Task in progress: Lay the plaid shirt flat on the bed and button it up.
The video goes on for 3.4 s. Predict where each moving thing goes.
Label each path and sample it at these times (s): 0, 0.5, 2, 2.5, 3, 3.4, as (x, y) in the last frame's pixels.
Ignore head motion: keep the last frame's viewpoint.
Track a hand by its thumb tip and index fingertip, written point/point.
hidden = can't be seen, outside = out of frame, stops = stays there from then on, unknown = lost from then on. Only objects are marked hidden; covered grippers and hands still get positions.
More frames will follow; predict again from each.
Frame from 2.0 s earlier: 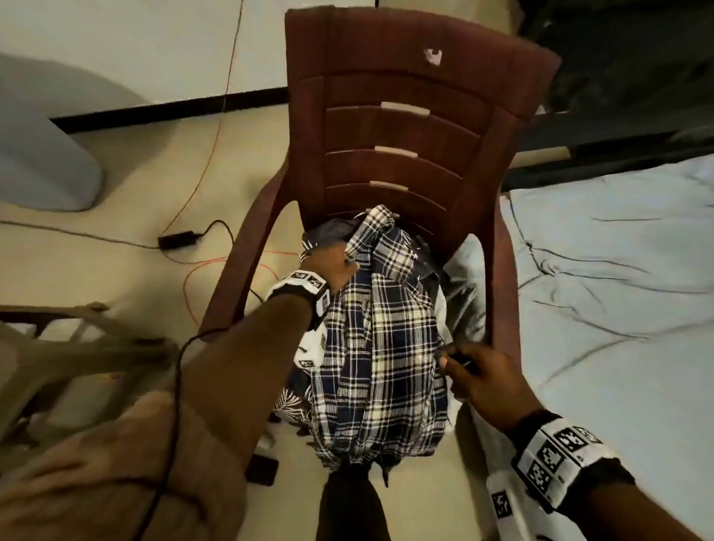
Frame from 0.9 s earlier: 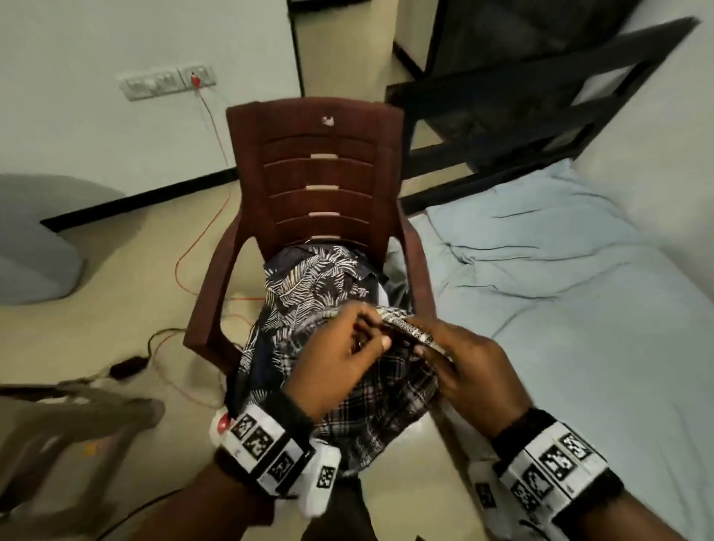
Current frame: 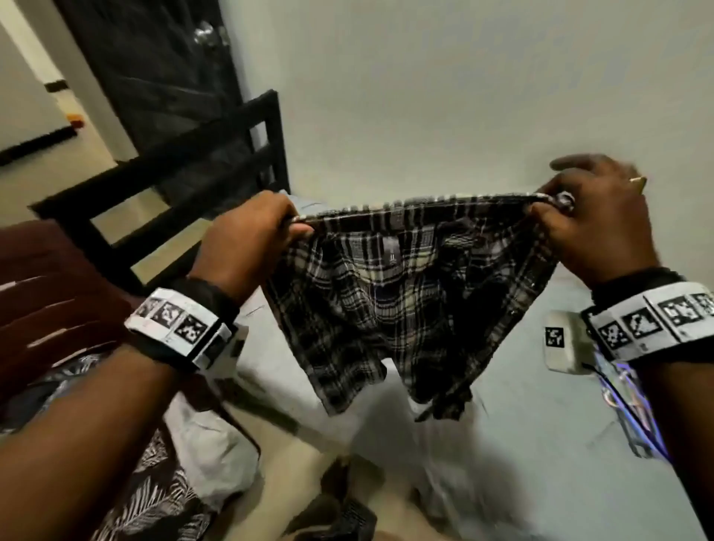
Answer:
navy and cream plaid shirt: (404, 296) (451, 234) (496, 171) (468, 161) (477, 153) (496, 168)
left hand: (309, 232)/(291, 225) (412, 186)/(400, 193) (497, 54)/(512, 51) (446, 9)/(455, 16) (393, 66)/(406, 49) (406, 94)/(422, 84)
right hand: (534, 204)/(540, 197) (537, 189)/(532, 206) (535, 166)/(538, 169) (553, 144)/(567, 114) (599, 96)/(596, 77) (643, 104)/(635, 95)

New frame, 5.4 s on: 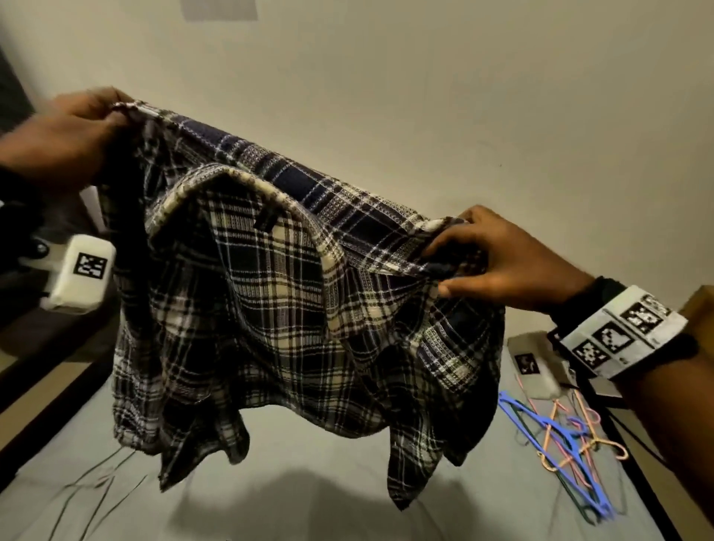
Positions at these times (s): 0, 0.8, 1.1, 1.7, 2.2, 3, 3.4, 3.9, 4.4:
navy and cream plaid shirt: (301, 301) (329, 292) (330, 284) (362, 325) (352, 361) (359, 454) (373, 532) outside (339, 467)
left hand: (132, 110)/(140, 118) (164, 101)/(166, 120) (189, 128)/(194, 140) (202, 246)/(218, 221) (212, 275)/(219, 276) (194, 376)/(197, 351) (185, 440)/(187, 446) outside/(185, 540) (262, 375)/(259, 379)
right hand: (439, 290)/(426, 259) (469, 261)/(449, 246) (471, 248)/(463, 243) (503, 208)/(492, 209) (494, 240)/(487, 240) (514, 338)/(529, 350) (540, 437)/(546, 450) (541, 522)/(532, 521) (427, 377)/(433, 388)

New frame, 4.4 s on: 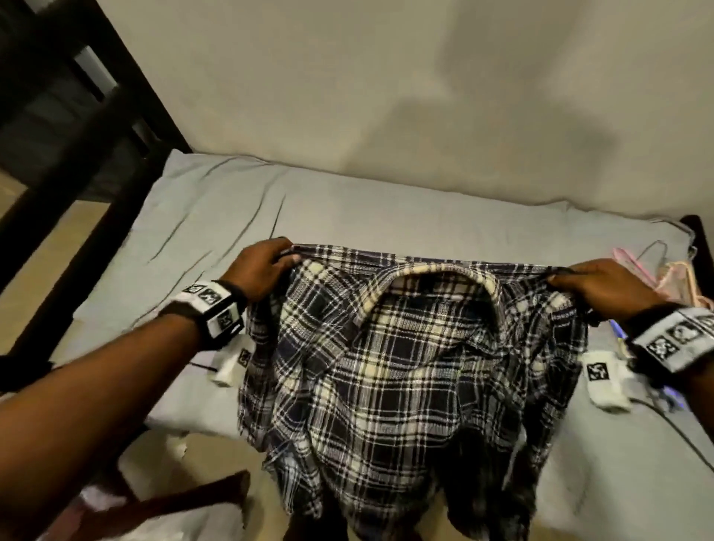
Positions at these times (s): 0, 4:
navy and cream plaid shirt: (407, 385) (384, 311)
left hand: (298, 259)/(294, 262) (320, 376)/(317, 377)
right hand: (548, 279)/(552, 295) (381, 283)/(399, 287)

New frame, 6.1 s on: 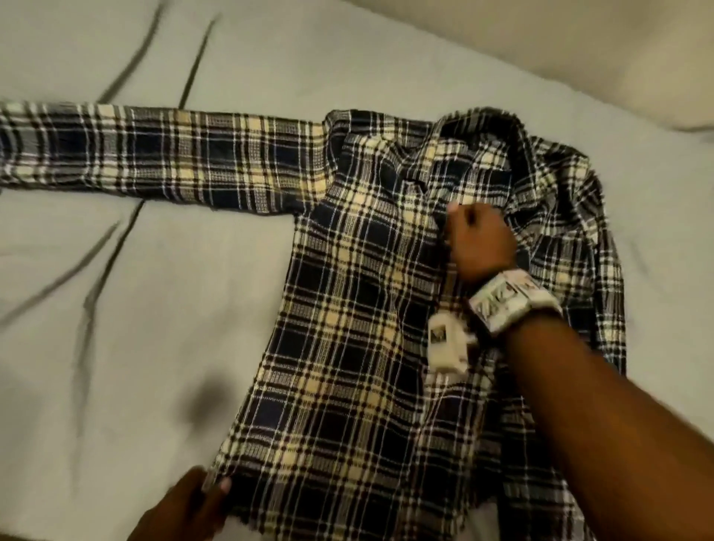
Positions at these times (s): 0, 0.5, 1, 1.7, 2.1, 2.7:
navy and cream plaid shirt: (418, 329) (423, 322) (431, 313) (429, 314) (427, 307) (443, 312)
right hand: (452, 201)/(452, 227) (443, 136)/(462, 140) (454, 175)/(459, 181) (475, 163)/(482, 161) (561, 307)/(567, 322) (597, 422)/(621, 410)

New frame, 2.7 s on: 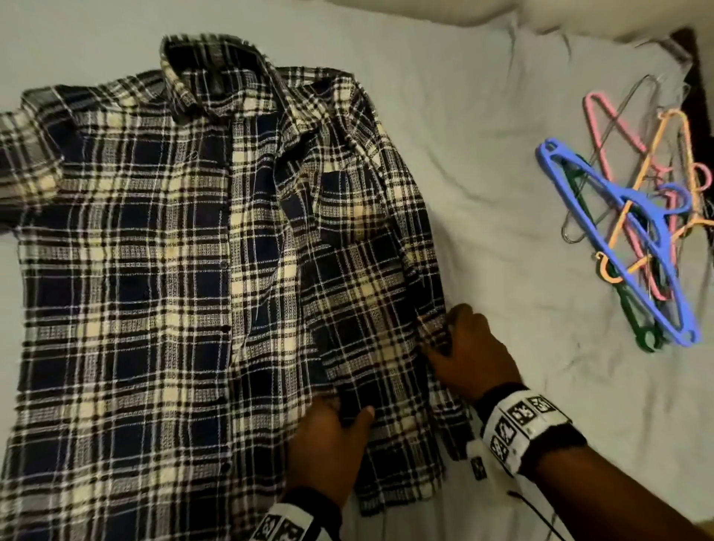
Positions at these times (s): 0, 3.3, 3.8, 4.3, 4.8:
navy and cream plaid shirt: (229, 284) hidden hidden hidden (260, 316)

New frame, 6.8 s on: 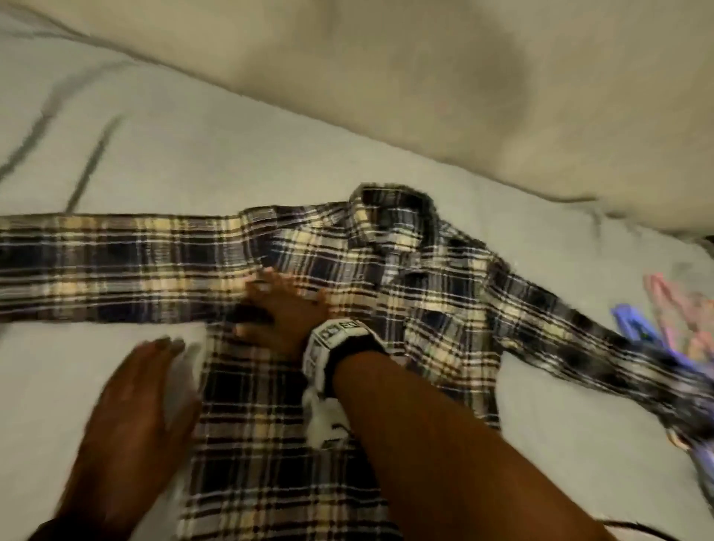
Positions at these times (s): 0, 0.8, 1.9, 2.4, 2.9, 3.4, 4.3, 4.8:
navy and cream plaid shirt: (357, 357) (380, 315) (410, 328) (340, 370) (352, 368) (367, 366) (369, 366) (378, 371)
blue plastic hanger: (647, 340) (647, 340) outside (618, 325) (498, 275) (381, 226) (396, 247) (399, 242)
left hand: (192, 398)/(174, 351) (593, 479)/(535, 431) (706, 439)/(685, 416) unknown
right hand: (237, 332)/(245, 289) (693, 403)/(699, 383) outside unknown

